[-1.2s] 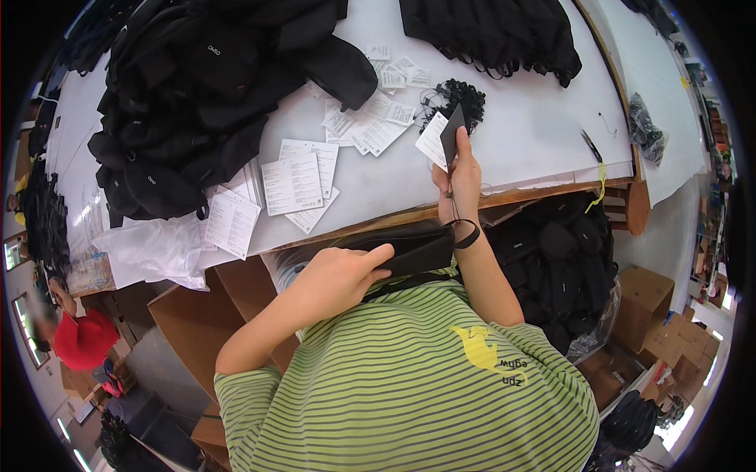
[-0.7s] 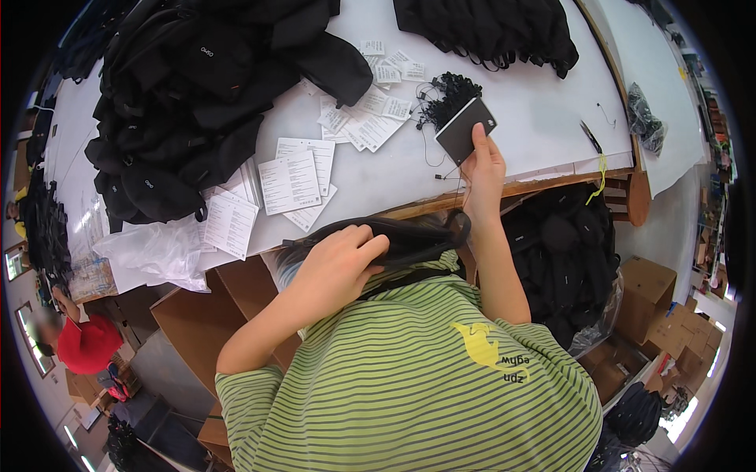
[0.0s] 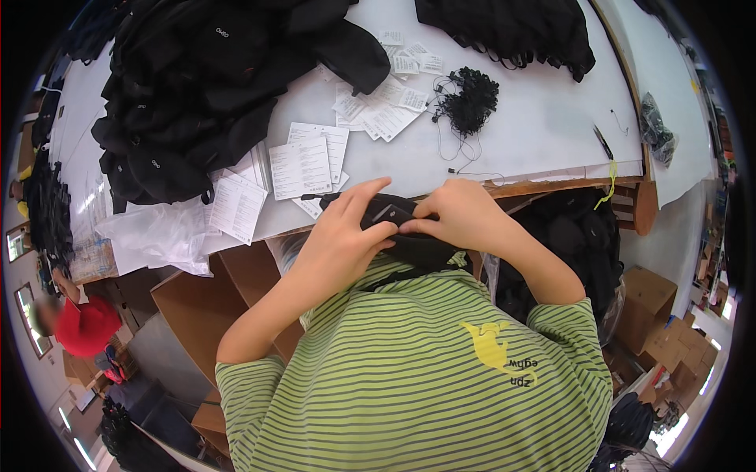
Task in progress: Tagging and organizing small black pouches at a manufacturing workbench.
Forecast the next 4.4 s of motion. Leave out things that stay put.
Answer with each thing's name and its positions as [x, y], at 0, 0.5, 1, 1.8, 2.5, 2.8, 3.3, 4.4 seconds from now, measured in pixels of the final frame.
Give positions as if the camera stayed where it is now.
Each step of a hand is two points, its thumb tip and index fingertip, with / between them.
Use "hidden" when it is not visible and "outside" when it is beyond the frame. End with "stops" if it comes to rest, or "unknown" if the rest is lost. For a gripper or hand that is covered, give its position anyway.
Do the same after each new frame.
black zippered pouch: [392, 230] [389, 229] [384, 175] [354, 164] [330, 161] [317, 157] [379, 193] [329, 165]
left hand: [390, 235]/[389, 219] [350, 105]/[334, 95] [383, 176]/[380, 165] [359, 185]/[353, 155] [320, 156]/[335, 147] [307, 156]/[309, 142] [389, 193]/[385, 162] [322, 145]/[340, 143]
right hand: [405, 232]/[427, 225] [424, 252]/[426, 236] [417, 198]/[416, 187] [398, 196]/[403, 184] [385, 189]/[381, 175] [412, 176]/[404, 179] [408, 122]/[416, 112] [369, 212]/[378, 201]

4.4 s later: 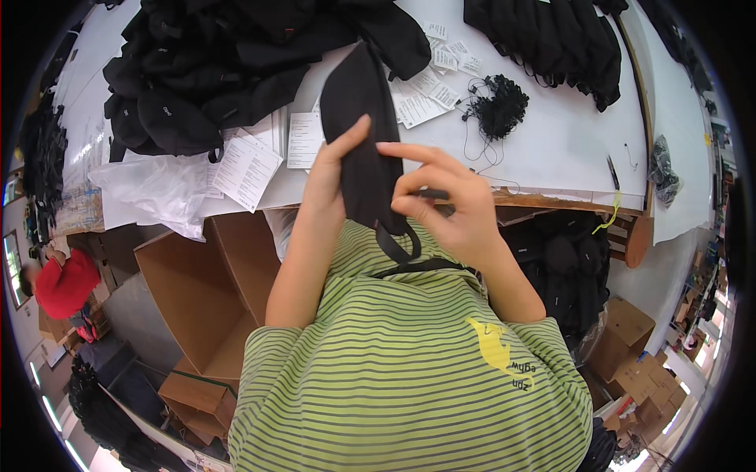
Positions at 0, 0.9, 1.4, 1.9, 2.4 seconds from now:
black zippered pouch: [363, 139] [394, 139] [437, 138] [552, 23] [598, 38]
left hand: [356, 119]/[374, 121] [332, 135]/[317, 118] [391, 143]/[382, 125] [398, 26]/[402, 15] [447, 125]/[447, 128]
right hand: [400, 194]/[412, 185] [439, 170]/[441, 135] [488, 146]/[484, 129] [604, 53]/[600, 54] [602, 32]/[607, 47]

